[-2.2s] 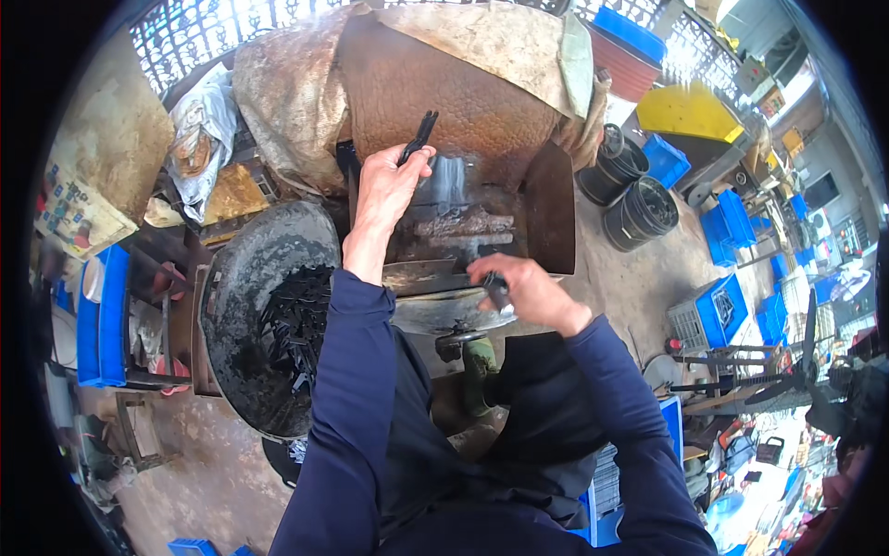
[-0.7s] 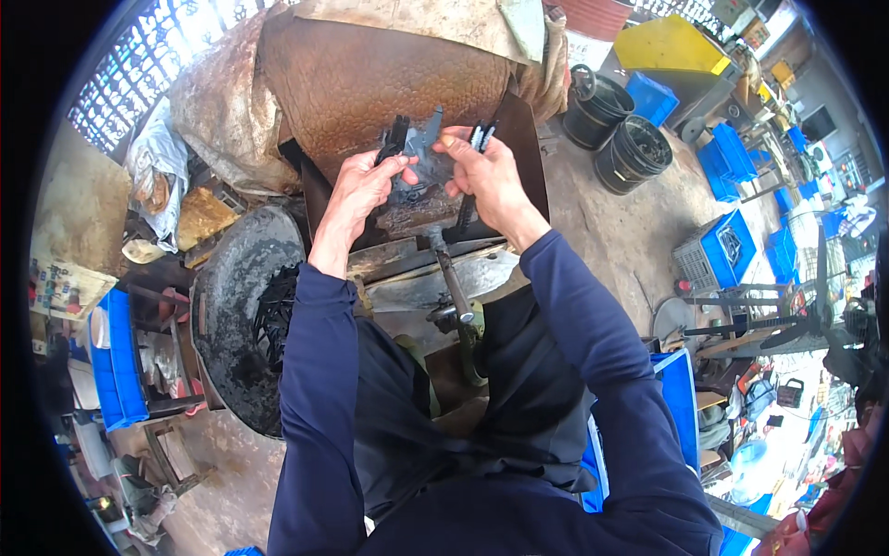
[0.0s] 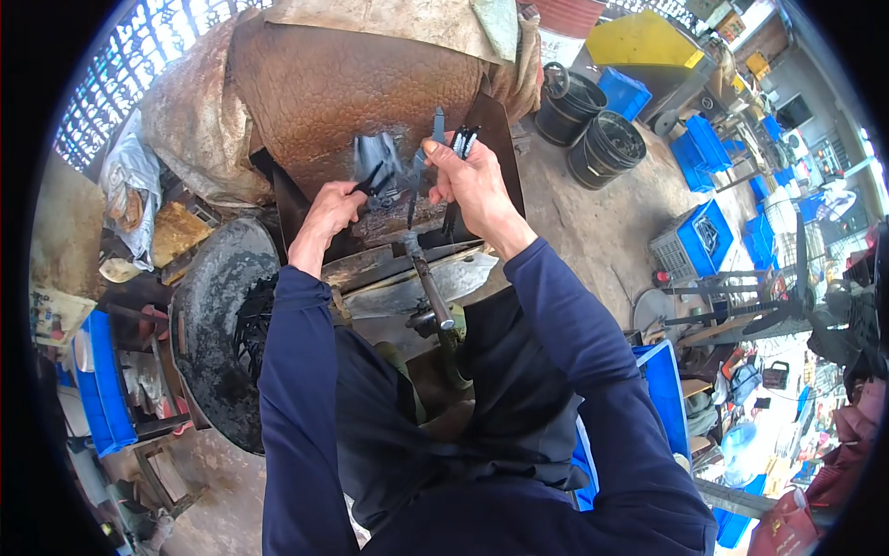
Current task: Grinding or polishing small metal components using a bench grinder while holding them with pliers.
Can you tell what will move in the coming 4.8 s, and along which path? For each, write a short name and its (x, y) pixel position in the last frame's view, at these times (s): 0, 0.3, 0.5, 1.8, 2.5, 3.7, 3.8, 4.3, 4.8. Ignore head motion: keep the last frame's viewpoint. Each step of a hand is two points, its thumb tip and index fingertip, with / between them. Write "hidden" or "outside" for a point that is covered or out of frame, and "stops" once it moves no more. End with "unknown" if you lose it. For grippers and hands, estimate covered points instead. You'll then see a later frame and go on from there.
steel lever handle of the grinding jig: (432, 293) (432, 293) (432, 293) (427, 282) (431, 147) hidden hidden (389, 75) (395, 78)
bunch of dark metal blanks: (369, 182) (377, 189) (379, 189) (339, 174) hidden hidden hidden hidden hidden
bunch of metal blanks with shiny edges: (458, 167) (470, 170) (471, 174) (435, 280) (454, 143) hidden hidden (415, 94) (421, 103)
left hand: (361, 196)/(368, 200) (361, 200)/(371, 193) (362, 201)/(372, 192) (330, 189)/(328, 186) (351, 132)/(348, 135) (350, 138)/(357, 148) (341, 146)/(348, 156) (360, 136)/(366, 144) (369, 136)/(372, 142)
right hand: (429, 142)/(432, 156) (446, 136)/(443, 145) (451, 136)/(447, 145) (439, 286)/(418, 272) (419, 160)/(418, 149) (432, 70)/(436, 58) (405, 82)/(418, 73) (384, 80)/(389, 80) (388, 78)/(391, 84)

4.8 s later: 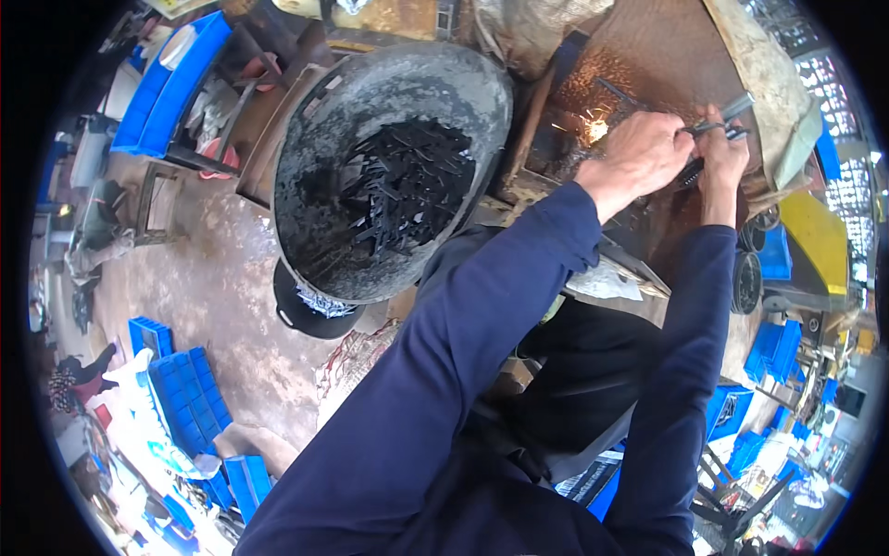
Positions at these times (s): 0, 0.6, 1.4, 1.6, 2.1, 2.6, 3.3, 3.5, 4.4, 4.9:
steel lever handle of the grinding jig: (720, 117) (720, 118) (723, 119) (721, 119) (725, 118) (726, 116) (710, 114) (712, 99) (696, 225) (610, 303)
bunch of dark metal blanks: hidden hidden hidden hidden hidden hidden (673, 107) (664, 97) (666, 97) (631, 152)
bunch of metal blanks with shiny edges: (713, 150) (716, 153) (737, 138) (736, 137) (737, 137) (737, 133) hidden hidden (700, 224) (615, 285)
left hand: (685, 140)/(674, 141) (691, 138)/(678, 140) (686, 138)/(678, 139) (688, 140)/(682, 137) (688, 137)/(683, 131) (691, 139)/(684, 138) (680, 120)/(668, 110) (665, 113)/(656, 106) (665, 115)/(654, 113) (621, 147)/(609, 141)
right hand: (711, 108)/(706, 112) (712, 107)/(708, 107) (714, 109)/(711, 109) (715, 109)/(713, 108) (716, 112)/(713, 110) (713, 112)/(712, 113) (704, 101)/(714, 108) (693, 96)/(703, 103) (665, 223)/(674, 210) (621, 299)/(617, 272)

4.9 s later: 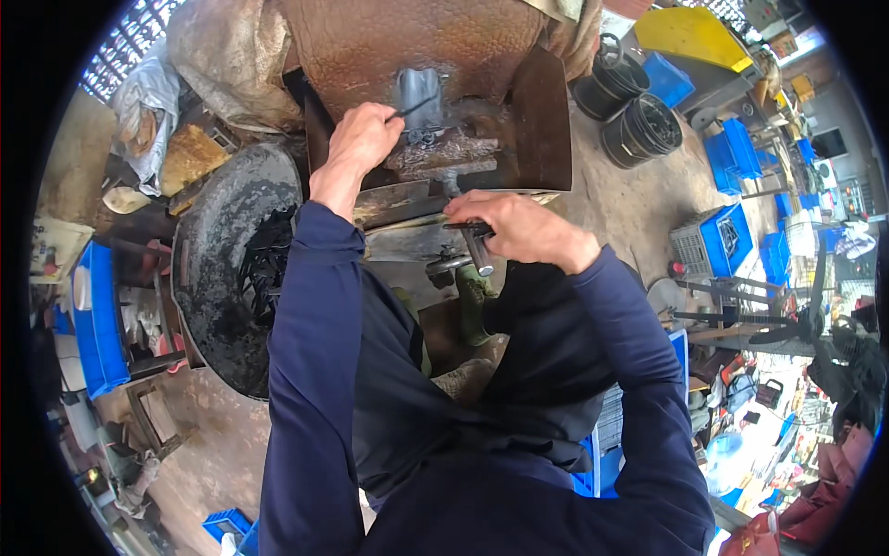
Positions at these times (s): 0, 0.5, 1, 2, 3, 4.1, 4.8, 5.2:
steel lever handle of the grinding jig: (475, 246) (470, 237) (470, 237) (470, 237) (470, 237) (478, 62) (468, 13) (458, 18)
bunch of dark metal blanks: (410, 110) (409, 106) (430, 98) (423, 124) hidden hidden hidden hidden
bunch of metal blanks with shiny edges: (469, 227) (498, 132) (489, 123) (514, 142) (537, 155) (514, 60) (496, 8) (482, 45)
left hand: (396, 116)/(388, 118) (396, 115)/(392, 117) (430, 97)/(441, 107) (398, 135)/(409, 124) (404, 135)/(405, 126) (415, 69)/(409, 69) (390, 71)/(388, 69) (218, 245)/(216, 238)
right hand: (487, 233)/(460, 216) (480, 99)/(473, 105) (463, 85)/(462, 90) (531, 86)/(518, 95) (518, 117)/(518, 124) (467, 57)/(466, 50) (453, 13)/(456, 10) (449, 8)/(451, 6)

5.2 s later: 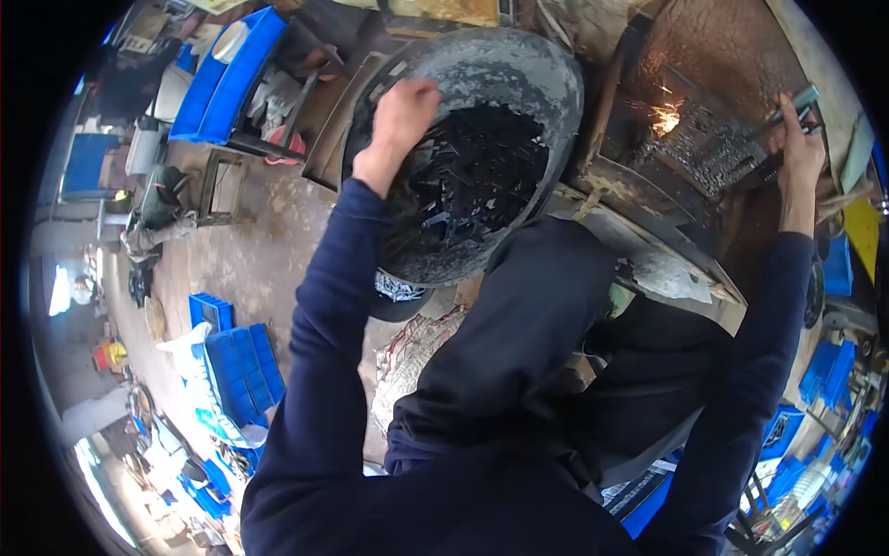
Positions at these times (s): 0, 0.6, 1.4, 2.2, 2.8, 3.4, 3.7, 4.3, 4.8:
bunch of metal blanks with shiny edges: (783, 150) (791, 149) (789, 148) (774, 147) (768, 134) (769, 140) (777, 142) (773, 134) (775, 149)
bunch of dark metal blanks: hidden hidden hidden (502, 112) (787, 76) (739, 137) (749, 141) (732, 93) (734, 86)
left hand: (437, 93)/(436, 85) (433, 133)/(435, 124) (431, 144)/(431, 131) (481, 122)/(503, 134) (776, 90)/(774, 93) (723, 142)/(720, 141) (731, 146)/(730, 138) (737, 109)/(726, 109) (741, 104)/(733, 113)
right hand: (784, 99)/(782, 96) (783, 100)/(783, 97) (782, 99)/(779, 95) (776, 91)/(772, 92) (762, 90)/(763, 94) stops

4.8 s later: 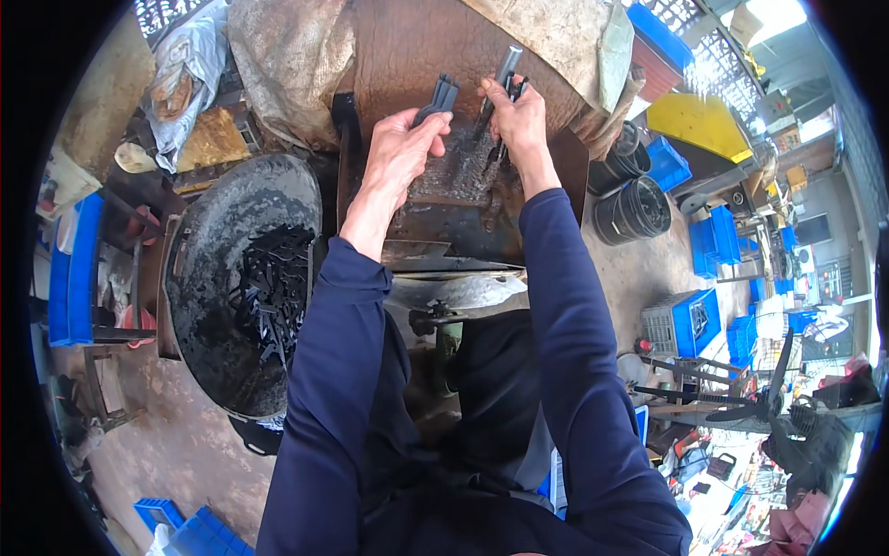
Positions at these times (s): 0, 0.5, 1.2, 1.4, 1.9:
steel lever handle of the grinding jig: (502, 94) (504, 106) (480, 308) stops
bunch of metal blanks with shiny edges: (510, 130) (514, 145) (484, 300) (524, 268) (534, 209)
bunch of dark metal blanks: (436, 107) (414, 100) (427, 163) (422, 178) (441, 143)
left hand: (448, 119)/(446, 131) (435, 112)/(439, 124) (436, 173)/(424, 169) (426, 189)/(416, 183) (447, 161)/(446, 167)

